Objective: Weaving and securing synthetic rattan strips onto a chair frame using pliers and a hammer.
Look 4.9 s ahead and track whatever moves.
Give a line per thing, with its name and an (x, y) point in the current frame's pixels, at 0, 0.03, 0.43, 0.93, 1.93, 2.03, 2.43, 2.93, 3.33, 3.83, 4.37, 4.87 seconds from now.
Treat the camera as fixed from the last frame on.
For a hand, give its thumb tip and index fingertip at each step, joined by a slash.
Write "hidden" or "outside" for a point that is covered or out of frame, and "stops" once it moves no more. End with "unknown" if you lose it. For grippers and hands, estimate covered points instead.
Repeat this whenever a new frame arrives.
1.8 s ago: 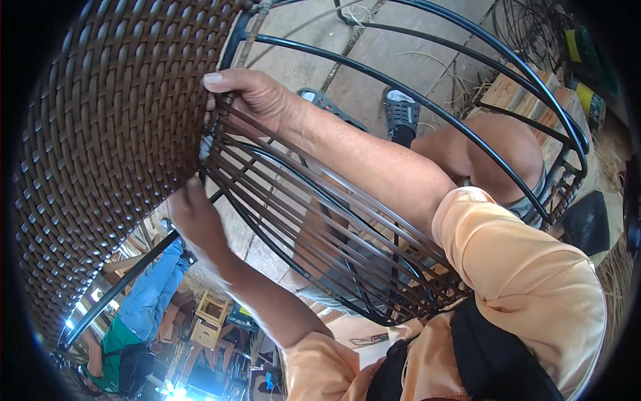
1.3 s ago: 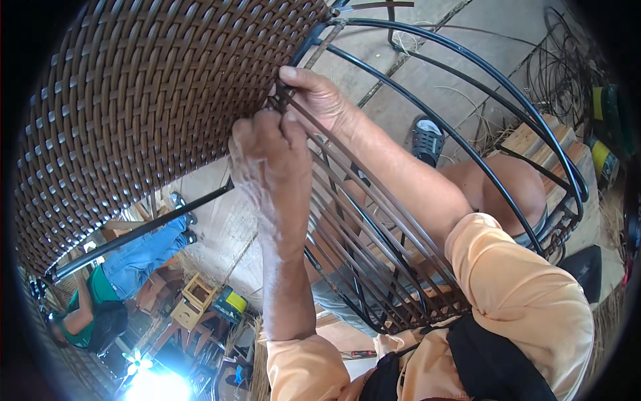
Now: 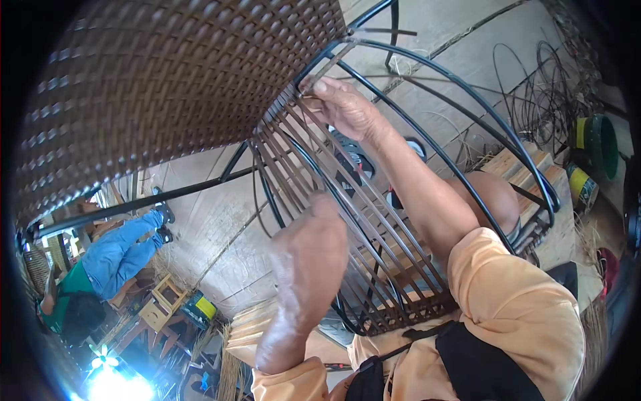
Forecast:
metal chair frame with brown woven back: (306, 112) (307, 110) (301, 159) (310, 159) (315, 140) (317, 136) (310, 117) (275, 90) (268, 57) (269, 66) (266, 82) (264, 100)
long brown synthetic rattan strip: (329, 66) (328, 67) (333, 90) (400, 233) (432, 215) (435, 224) (427, 216) (370, 230) (348, 242) (152, 284) (438, 342) (435, 337)
left hand: (329, 221)/(325, 213) (333, 226)/(329, 219) (418, 319)/(415, 318) (397, 354)/(381, 359) (332, 313)/(327, 295) (329, 310)/(328, 291) (297, 298)/(307, 284) (249, 268)/(261, 253) (229, 268)/(227, 252) (347, 239)/(297, 230) (342, 267)/(294, 251) (382, 267)/(366, 263)
right hand: (315, 82)/(298, 85) (319, 81)/(304, 87) (359, 132)/(336, 113) (421, 296)/(413, 273) (443, 285)/(447, 273) (441, 286)/(448, 276) (431, 286)/(441, 286) (376, 283)/(384, 276) (349, 297)/(356, 263) (173, 313)/(200, 303) (420, 359)/(404, 348) (428, 358)/(412, 345)

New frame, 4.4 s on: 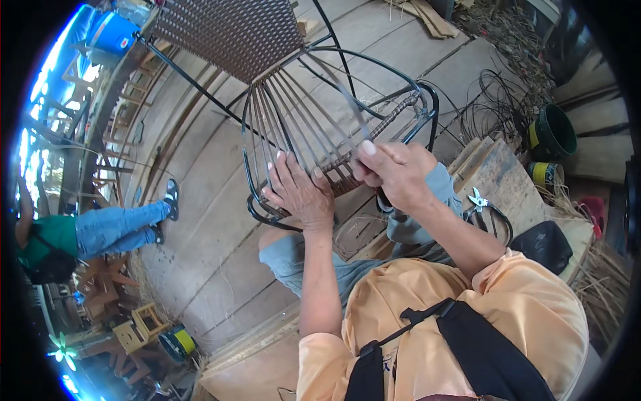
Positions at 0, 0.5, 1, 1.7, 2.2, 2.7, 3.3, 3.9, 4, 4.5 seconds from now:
long brown synthetic rattan strip: (361, 120) (369, 142) (374, 151) (358, 175) (368, 202) (376, 197) (376, 190) (345, 147) (348, 149) (349, 157)
left hand: (317, 167)/(288, 155) (345, 175)/(331, 157) (340, 173)/(336, 156) (340, 162)/(333, 155) unknown
right hand: (360, 145)/(359, 181) (373, 166)/(370, 198) (378, 179)/(376, 204) (367, 205)/(372, 212) (358, 219)/(364, 214) (370, 217)/(366, 216) (364, 220)/(369, 218) (352, 152)/(350, 159) (355, 154)/(355, 163) (357, 164)/(356, 178)

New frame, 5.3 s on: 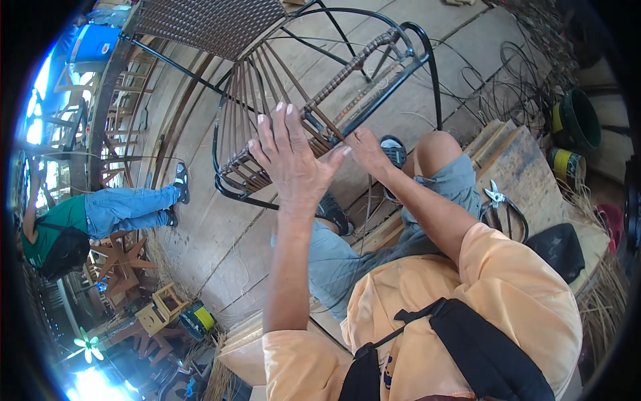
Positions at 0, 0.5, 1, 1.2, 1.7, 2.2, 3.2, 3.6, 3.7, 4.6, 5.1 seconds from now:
metal chair frame with brown woven back: (268, 56) (259, 55) (268, 47) (273, 44) (272, 46) (230, 66) (231, 75) (216, 81) (216, 81) (271, 50) (259, 51)
long brown synthetic rattan strip: (337, 134) (336, 134) (329, 136) (331, 136) (330, 129) (350, 123) (347, 136) (357, 142) (354, 150) (334, 184) (264, 223)
left hand: (345, 145)/(293, 106) (348, 142)/(290, 113) (348, 148)/(290, 117) (349, 148)/(293, 119) (346, 139)/(298, 116) (346, 129)/(308, 107) (346, 126)/(293, 94) (314, 133)/(290, 117) (282, 128)/(315, 118) (331, 139)/(288, 98) (336, 139)/(283, 92)
right hand: (341, 130)/(339, 136) (301, 116)/(298, 122) (311, 127)/(298, 133) (319, 125)/(303, 130) (306, 117)/(289, 110) (363, 128)/(358, 131) (367, 145)/(367, 152) (379, 173)/(376, 170) (376, 178)/(375, 172) (353, 134)/(362, 146) (342, 131)/(340, 142)

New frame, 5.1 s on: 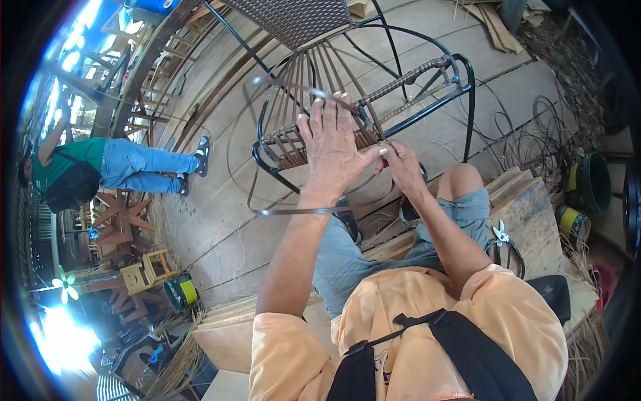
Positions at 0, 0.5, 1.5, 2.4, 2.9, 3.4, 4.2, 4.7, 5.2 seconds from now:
metal chair frame with brown woven back: (327, 53) (333, 48) (322, 53) (305, 58) (304, 60) (304, 60) (302, 62) (304, 60) (326, 45)
long brown synthetic rattan strip: (290, 212) (302, 123) (334, 236) (331, 233) (334, 234) (341, 215) (390, 165) (396, 146) (355, 180)
left hand: (379, 151)/(346, 97) (383, 141)/(362, 120) (388, 151)/(374, 108) (394, 144)/(374, 114) (390, 136)/(376, 115) (392, 136)/(377, 110) (383, 122)/(373, 104) (391, 130)/(373, 99) (339, 181)/(368, 186)
right hand: (383, 145)/(378, 155) (378, 125)/(374, 124) (393, 125)/(389, 113) (410, 113)/(399, 105) (412, 118)/(400, 109) (417, 131)/(409, 132) (397, 115)/(392, 109) (393, 156)/(389, 158) (374, 231)/(382, 226)

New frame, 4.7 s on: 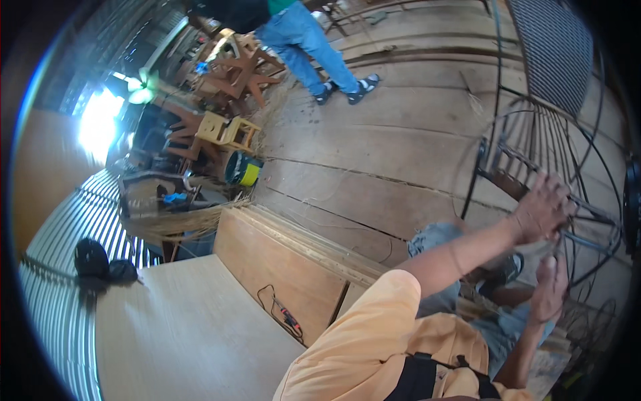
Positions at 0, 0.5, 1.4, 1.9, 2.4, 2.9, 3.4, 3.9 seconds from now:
metal chair frame with brown woven back: (544, 120) (560, 128) stops
long brown synthetic rattan strip: (557, 251) (524, 247) (469, 323) (506, 218) (477, 146) (468, 155) (555, 212) (567, 227)
left hand: (556, 234)/(571, 206) (520, 239)/(525, 259) (88, 272)/(83, 246) (460, 213)/(460, 181) (343, 111)/(344, 107) (402, 187)/(399, 175) (555, 184)/(564, 217) (228, 113)/(243, 110)
right hand: (552, 256)/(544, 253) (497, 292)/(502, 293) (516, 282)/(524, 267) (540, 235)/(525, 243) (548, 217)/(537, 224) (540, 214)/(532, 217) (549, 218)/(540, 219) (547, 217)/(539, 221)

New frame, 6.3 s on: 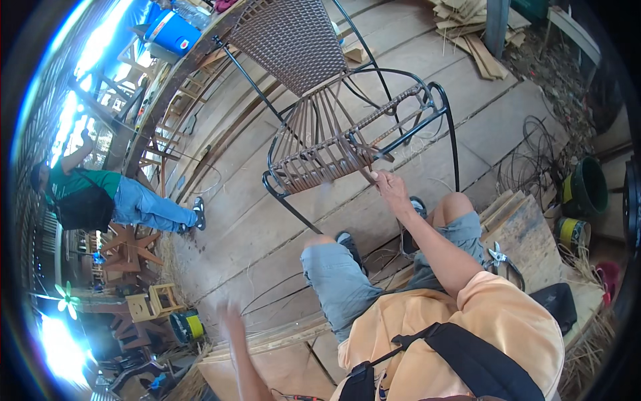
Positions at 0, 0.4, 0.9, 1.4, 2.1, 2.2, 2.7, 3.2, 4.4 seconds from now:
long brown synthetic rattan strip: (365, 174) (362, 176) (332, 188) (338, 180) (326, 204) (334, 207) (363, 170) (349, 209) (315, 204)
left hand: (235, 313)/(230, 307) (302, 219)/(315, 217) (207, 380)/(200, 382) (326, 214)/(323, 211) (238, 318)/(230, 311) (292, 223)/(296, 217) (139, 342)/(138, 334) (232, 329)/(229, 322) (235, 307)/(234, 303)

